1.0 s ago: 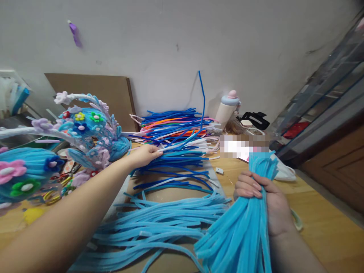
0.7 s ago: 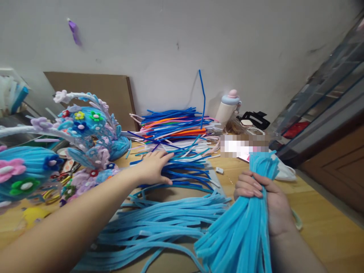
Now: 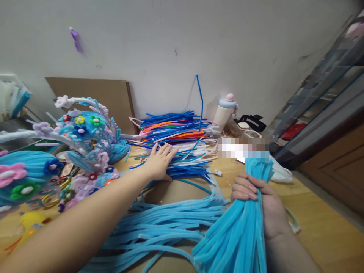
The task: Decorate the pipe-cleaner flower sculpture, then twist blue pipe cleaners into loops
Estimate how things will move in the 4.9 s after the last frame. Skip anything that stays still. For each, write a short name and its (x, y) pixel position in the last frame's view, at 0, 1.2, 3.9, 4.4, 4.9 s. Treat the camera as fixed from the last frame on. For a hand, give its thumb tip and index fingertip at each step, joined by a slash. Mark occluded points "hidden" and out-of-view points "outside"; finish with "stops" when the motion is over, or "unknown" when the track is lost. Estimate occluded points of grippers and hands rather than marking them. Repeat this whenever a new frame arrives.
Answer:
bundle of short light blue pipe cleaners: (246, 215) (245, 204) (241, 218) (237, 218) (251, 215)
bunch of dark blue and white pipe cleaners: (176, 163) (175, 111) (163, 124) stops
left hand: (172, 180)/(179, 149) (176, 117)/(176, 112) unknown
right hand: (246, 181)/(252, 181) (244, 177)/(250, 180) (239, 186)/(251, 190) (236, 189)/(248, 191) (253, 182)/(263, 185)

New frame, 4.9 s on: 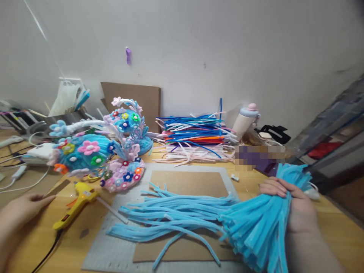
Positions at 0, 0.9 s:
right hand: (275, 183)/(285, 187) (266, 187)/(278, 190)

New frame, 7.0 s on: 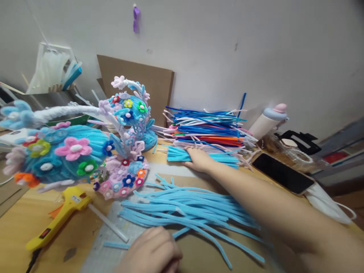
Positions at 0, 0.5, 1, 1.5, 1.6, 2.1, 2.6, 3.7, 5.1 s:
bunch of long light blue pipe cleaners: (188, 209) (186, 209) (194, 212) (195, 213) (196, 214) (202, 219) (250, 228) (236, 260) (276, 272)
single light blue pipe cleaner: hidden hidden hidden hidden hidden hidden hidden (212, 237) (165, 183)
right hand: (185, 163)/(184, 149) (202, 226)/(197, 198) (219, 251)/(216, 254) (224, 268)/(213, 247) (210, 270)/(201, 230) (211, 234)/(201, 216) (267, 259)/(254, 251) outside outside

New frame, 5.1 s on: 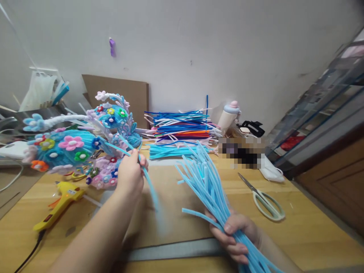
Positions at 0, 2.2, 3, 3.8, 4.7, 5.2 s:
bunch of long light blue pipe cleaners: (225, 216) (285, 204) (180, 200) (180, 201) (192, 191) (204, 176)
single light blue pipe cleaner: (138, 162) (174, 142) hidden hidden hidden hidden
single light blue pipe cleaner: hidden hidden hidden hidden (173, 189) (153, 204)
left hand: (145, 147)/(145, 154) (181, 147)/(180, 143) (176, 186)/(179, 180) (181, 198)/(185, 197) (161, 172)/(165, 181) (141, 179)/(146, 197)
right hand: (228, 230)/(214, 221) (275, 195)/(258, 194) (176, 201)/(170, 195) (173, 211)/(167, 195) (185, 197)/(181, 196) (196, 184)/(196, 180)

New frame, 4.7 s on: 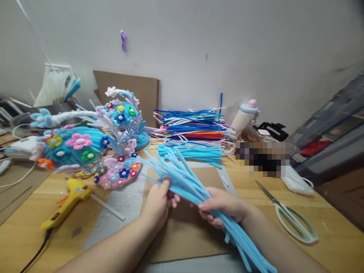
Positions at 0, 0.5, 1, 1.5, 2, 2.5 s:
bunch of long light blue pipe cleaners: (208, 201) (221, 183) (209, 193) (202, 187) (199, 185) (195, 172)
single light blue pipe cleaner: (185, 196) (165, 214) (110, 271) outside (124, 271) (141, 239)
left hand: (172, 176)/(176, 186) (152, 184)/(157, 205) outside/(138, 241) (158, 266)/outside (163, 249)/(161, 264) (172, 240)/(171, 245)
right hand: (200, 207)/(194, 205) (211, 192)/(211, 187) (201, 194)/(196, 177) (196, 181)/(193, 176) (196, 185)/(187, 178) (192, 171)/(186, 167)

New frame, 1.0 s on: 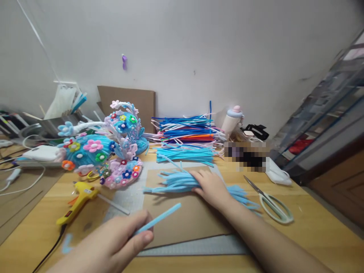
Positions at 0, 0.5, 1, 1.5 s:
bunch of long light blue pipe cleaners: (202, 186) (196, 182) (193, 181) (190, 170)
single light blue pipe cleaner: (125, 237) (123, 262) (134, 246) (145, 225)
left hand: (142, 237)/(144, 219) (160, 237)/(156, 253) (164, 228)/(162, 241) (171, 224)/(171, 230)
right hand: (195, 188)/(190, 174) (191, 177)/(188, 174) (191, 181)/(183, 176) (187, 169)/(182, 166)

